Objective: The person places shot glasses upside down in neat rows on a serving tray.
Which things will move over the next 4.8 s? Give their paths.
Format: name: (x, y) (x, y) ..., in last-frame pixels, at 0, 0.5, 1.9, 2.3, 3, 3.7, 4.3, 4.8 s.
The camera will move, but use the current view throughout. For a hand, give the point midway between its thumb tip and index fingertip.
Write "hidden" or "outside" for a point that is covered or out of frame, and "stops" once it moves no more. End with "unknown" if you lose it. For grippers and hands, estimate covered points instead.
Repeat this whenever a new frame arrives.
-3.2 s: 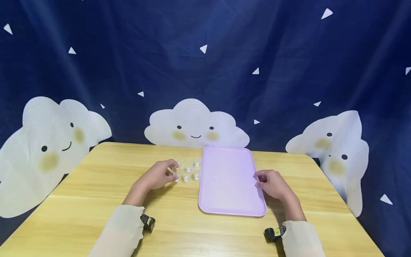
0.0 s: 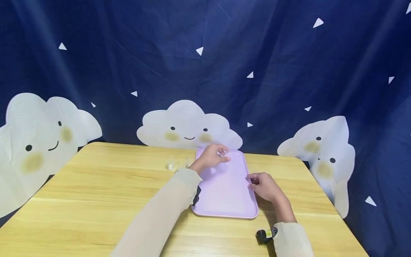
clear shot glass: (222, 154) (225, 155) (236, 164) stops
left hand: (229, 156) (228, 156) (236, 164) (232, 159) (204, 144) (174, 149) (169, 159) (170, 163)

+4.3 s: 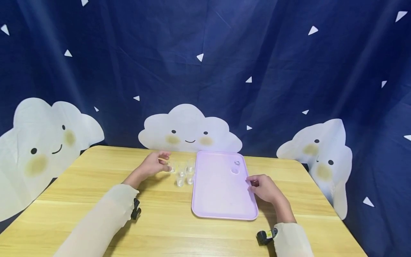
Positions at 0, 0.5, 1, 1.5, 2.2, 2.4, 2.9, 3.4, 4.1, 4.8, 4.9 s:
clear shot glass: (171, 167) (171, 167) (170, 167) (170, 162) (176, 145) (182, 143) (199, 142) (212, 148) (216, 153) (218, 157) (219, 159)
left hand: (170, 162) (171, 165) (172, 167) (171, 162) (178, 147) (184, 145) (201, 145) (214, 150) (219, 156) (220, 160) (220, 160)

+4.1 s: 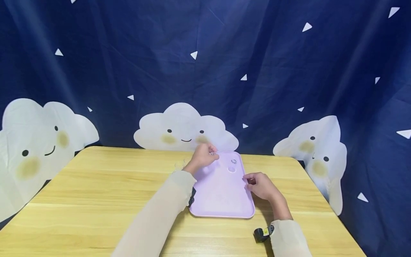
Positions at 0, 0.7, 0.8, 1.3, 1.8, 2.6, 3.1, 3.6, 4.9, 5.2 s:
clear shot glass: (213, 152) (215, 156) (215, 158) (217, 163) stops
left hand: (216, 155) (217, 158) (217, 159) (218, 162) (219, 163) (213, 155) (191, 168) (176, 175) (177, 187) (177, 184)

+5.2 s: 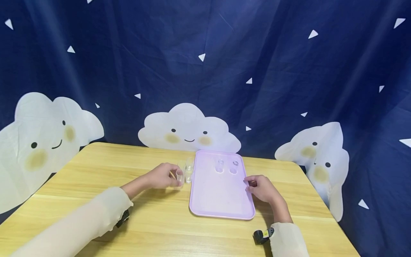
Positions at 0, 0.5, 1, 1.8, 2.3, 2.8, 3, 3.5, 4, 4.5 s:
clear shot glass: (180, 178) (180, 164) (191, 151) (198, 146) (202, 148) (204, 152) (205, 153) (206, 161) (208, 163) (208, 165)
left hand: (180, 182) (181, 168) (191, 153) (200, 151) (205, 153) (207, 157) (207, 158) (206, 161) stops

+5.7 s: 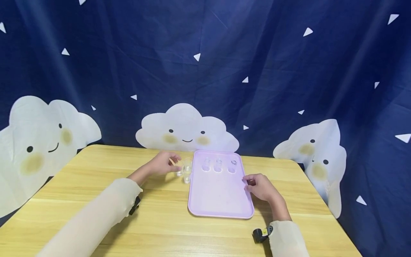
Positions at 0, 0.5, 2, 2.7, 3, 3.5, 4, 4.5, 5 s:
clear shot glass: (179, 171) (179, 169) (183, 150) (202, 146) (210, 149) (220, 155) (225, 161) (230, 166) (234, 172)
left hand: (179, 165) (179, 171) (183, 153) (204, 150) (212, 152) (222, 158) (227, 164) (232, 168) (235, 173)

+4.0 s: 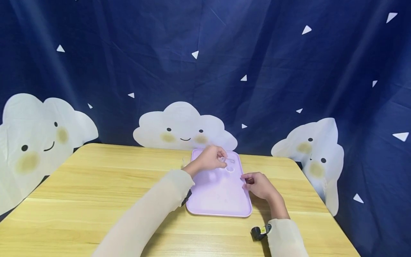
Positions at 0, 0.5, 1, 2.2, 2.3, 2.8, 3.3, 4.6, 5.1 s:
clear shot glass: (223, 160) (228, 164) (232, 171) (232, 175) stops
clear shot glass: (185, 176) (185, 176) (185, 176) (185, 176) (185, 176) (185, 176) (184, 176) (187, 170) (197, 170)
left hand: (225, 163) (230, 167) (233, 171) (210, 161) (203, 161) (182, 171) (184, 178) (190, 171) (200, 171)

